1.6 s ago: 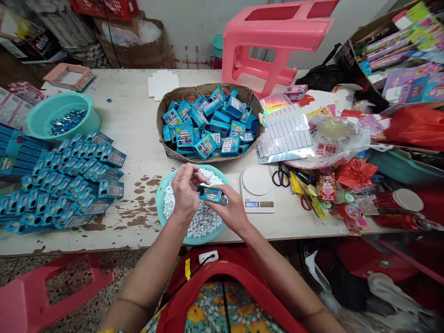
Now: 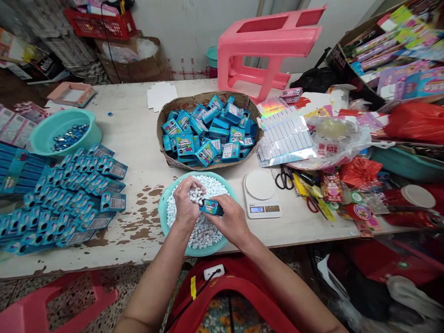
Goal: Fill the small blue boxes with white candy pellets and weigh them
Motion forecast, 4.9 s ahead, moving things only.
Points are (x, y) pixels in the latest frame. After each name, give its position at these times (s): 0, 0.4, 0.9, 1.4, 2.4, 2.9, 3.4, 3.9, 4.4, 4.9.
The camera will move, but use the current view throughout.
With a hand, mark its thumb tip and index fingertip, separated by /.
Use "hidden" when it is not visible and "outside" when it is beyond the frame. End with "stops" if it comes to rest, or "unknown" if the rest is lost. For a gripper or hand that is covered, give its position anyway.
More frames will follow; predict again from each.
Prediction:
small blue candy box: (211, 207) (211, 203) (211, 204) (217, 201) (224, 201) (257, 191) (268, 181) (267, 182) (267, 182) (246, 189)
left hand: (193, 177)/(194, 188) (196, 173)/(195, 185) (193, 171)/(199, 182) (204, 173)/(206, 183) (213, 167)/(215, 178) (209, 178)/(207, 185) (208, 155)/(196, 148) (216, 190)/(210, 190) (214, 185)/(209, 193) (197, 169)/(199, 180)
right hand: (208, 212)/(209, 201) (206, 209)/(208, 198) (207, 211)/(210, 198) (215, 209)/(217, 198) (224, 205)/(227, 192) (260, 193)/(264, 183) (273, 184)/(278, 176) (297, 213)/(299, 212) (280, 196)/(286, 192) (245, 191)/(249, 180)

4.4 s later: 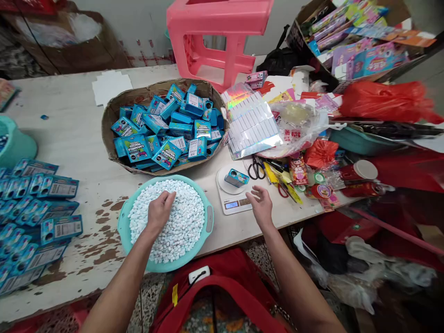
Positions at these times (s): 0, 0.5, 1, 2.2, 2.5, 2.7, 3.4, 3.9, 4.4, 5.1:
small blue candy box: (237, 179) (210, 193) (184, 206) (237, 177) (237, 177) (237, 177) (237, 177) (240, 177) (76, 214) (67, 222)
small blue candy box: (167, 154) (167, 154) (167, 154) (167, 154) (175, 154) (175, 152) (225, 179) (263, 208) (241, 208) (206, 229)
left hand: (175, 194)/(171, 203) (146, 182)/(148, 196) (149, 180)/(161, 194) (169, 161)/(154, 158) (175, 163)/(165, 160) (181, 155)/(161, 146) (214, 179)/(209, 177) (239, 178)/(241, 171) (81, 213)/(63, 210) (195, 238)/(197, 222)
right hand: (248, 193)/(255, 187) (203, 200)/(207, 187) (178, 212)/(178, 199) (245, 184)/(255, 173) (260, 197)/(266, 191) (258, 201)/(262, 196) (239, 203)/(249, 185) (264, 207)/(267, 201) (243, 206)/(245, 204) unknown

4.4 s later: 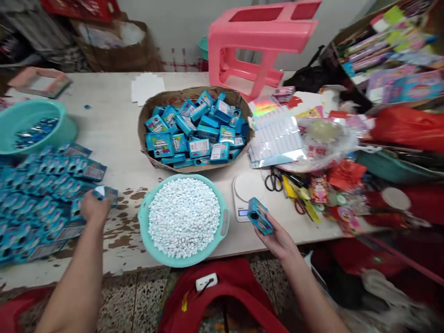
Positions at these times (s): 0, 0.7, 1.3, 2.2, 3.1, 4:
small blue candy box: (259, 216) (231, 230) (225, 226) (192, 225) (195, 221) (198, 221)
left hand: (109, 195)/(94, 190) (221, 237)/(222, 222) (190, 201)/(184, 197) (172, 200)/(173, 208) (176, 193)/(179, 204) (173, 197)/(184, 197)

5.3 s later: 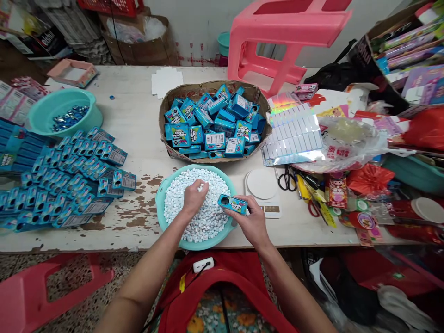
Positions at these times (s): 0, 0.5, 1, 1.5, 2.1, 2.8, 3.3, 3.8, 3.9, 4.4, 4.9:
small blue candy box: (232, 204) (210, 202) (209, 200) (213, 205) (216, 203) (272, 183) (267, 182) stops
small blue candy box: (234, 146) (234, 146) (234, 146) (234, 146) (234, 146) (234, 146) (234, 146) (237, 142) (238, 154) (293, 217) (260, 215)
left hand: (208, 184)/(206, 188) (191, 177)/(195, 183) (191, 173)/(194, 182) (195, 175)/(199, 187) (194, 177)/(200, 178) (217, 196)/(212, 187) (216, 202)/(214, 188) (206, 191)/(206, 185) (204, 189)/(205, 185) (206, 178)/(203, 177) (196, 176)/(196, 179)
right hand: (228, 209)/(234, 199) (203, 207)/(208, 196) (203, 206)/(209, 194) (205, 209)/(210, 198) (207, 209)/(213, 195) (266, 185)/(274, 181) (241, 150)/(250, 138) (234, 145)/(243, 133) (238, 155)/(244, 141) (302, 217)/(299, 209) (267, 207)/(266, 200)

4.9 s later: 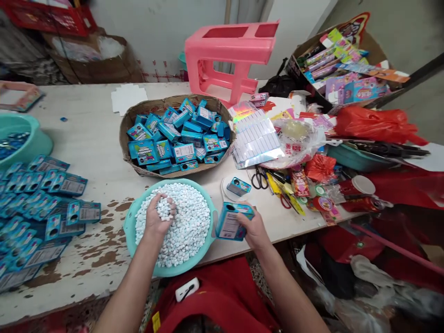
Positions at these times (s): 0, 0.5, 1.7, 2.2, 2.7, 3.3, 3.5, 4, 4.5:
small blue candy box: (234, 222) (187, 217) (185, 210) (184, 212) (209, 216) (195, 219) (184, 225) (182, 221) (183, 220)
left hand: (164, 194)/(165, 197) (156, 196)/(160, 198) (159, 188)/(165, 197) (155, 188)/(162, 198) (192, 201)/(188, 197) (169, 199)/(169, 202) (160, 200)/(162, 206) (160, 197)/(162, 207) (155, 193)/(158, 204)
right hand: (236, 214)/(236, 206) (177, 225)/(180, 214) (174, 220)/(178, 206) (175, 221)/(178, 207) (202, 223)/(207, 210) (189, 225)/(193, 214) (179, 231)/(178, 220) (176, 228)/(178, 217) (175, 228)/(178, 216)

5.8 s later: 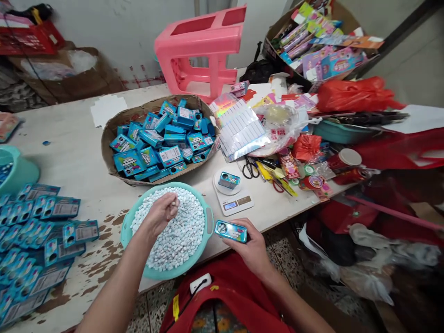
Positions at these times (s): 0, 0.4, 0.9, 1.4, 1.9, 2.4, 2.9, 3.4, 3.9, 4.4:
small blue candy box: (231, 231) (260, 228) (262, 220) (258, 228) (248, 233) (253, 225) (265, 219) (260, 225) (259, 237) (280, 220)
left hand: (176, 196)/(175, 199) (221, 176)/(224, 176) (225, 174)/(231, 174) (200, 186)/(202, 184) (179, 209)/(177, 209) (219, 182)/(217, 185) (227, 174)/(231, 173) (193, 191)/(191, 190) (163, 216)/(163, 214) (221, 189)/(220, 186)
right hand: (224, 239)/(229, 226) (255, 231)/(259, 223) (257, 224)/(260, 216) (253, 232)/(257, 224) (244, 238)/(247, 228) (249, 228)/(252, 220) (261, 221)/(263, 215) (255, 228)/(259, 220) (254, 243)/(259, 232) (276, 222)/(276, 213)

